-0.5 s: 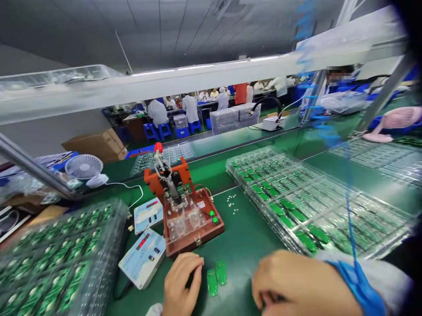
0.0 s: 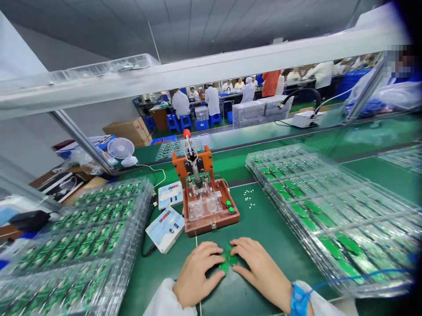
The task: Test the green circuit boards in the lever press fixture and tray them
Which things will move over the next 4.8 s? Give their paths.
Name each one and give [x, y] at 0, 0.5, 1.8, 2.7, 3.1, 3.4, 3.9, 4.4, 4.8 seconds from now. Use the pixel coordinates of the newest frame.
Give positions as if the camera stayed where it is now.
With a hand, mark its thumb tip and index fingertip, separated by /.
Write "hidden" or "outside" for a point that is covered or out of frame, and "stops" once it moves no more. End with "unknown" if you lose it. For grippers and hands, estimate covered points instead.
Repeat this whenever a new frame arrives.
red-handled press lever: [187, 133] [187, 133] [187, 133] [184, 130] [187, 165] [191, 175] [194, 179] stops
green circuit board: [224, 264] [225, 264] [199, 210] stops
green circuit board: [231, 256] [215, 207] [210, 207] [202, 208] [202, 208] [202, 208] [202, 208] hidden hidden
left hand: [222, 271]/[226, 263] [225, 279]/[227, 267] [197, 213]/[198, 212] [228, 248]/[233, 238] [229, 248]/[234, 237] [231, 248]/[235, 238] [233, 246]/[235, 240] [179, 212]/[180, 205] [179, 232]/[176, 200]
right hand: [235, 269]/[231, 260] [217, 211]/[215, 206] [214, 211]/[211, 208] [179, 115]/[179, 127] [194, 173]/[177, 158] [202, 191]/[187, 181] [203, 195]/[190, 185] stops

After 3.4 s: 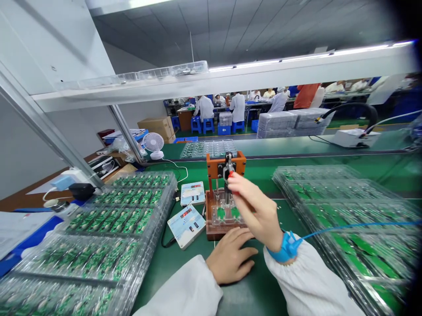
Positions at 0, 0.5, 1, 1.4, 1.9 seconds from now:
left hand: [254, 263]/[258, 253] [256, 262]/[258, 256] [201, 211]/[203, 204] [198, 231]/[196, 198] [191, 229]/[191, 197]

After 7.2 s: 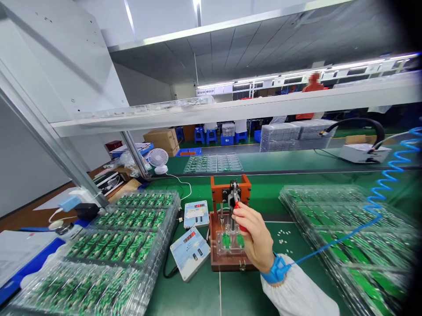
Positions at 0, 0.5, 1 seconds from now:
red-handled press lever: [240, 216] [231, 158] [229, 162]
right hand: [243, 231]/[234, 219] [230, 148]/[223, 155] [261, 210]/[259, 205]

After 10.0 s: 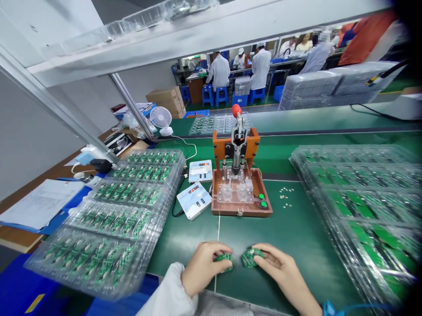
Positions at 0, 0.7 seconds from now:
green circuit board: [224, 261] [234, 249]
green circuit board: [251, 258] [252, 249]
right hand: [253, 256]/[251, 251] [267, 266]/[246, 254]

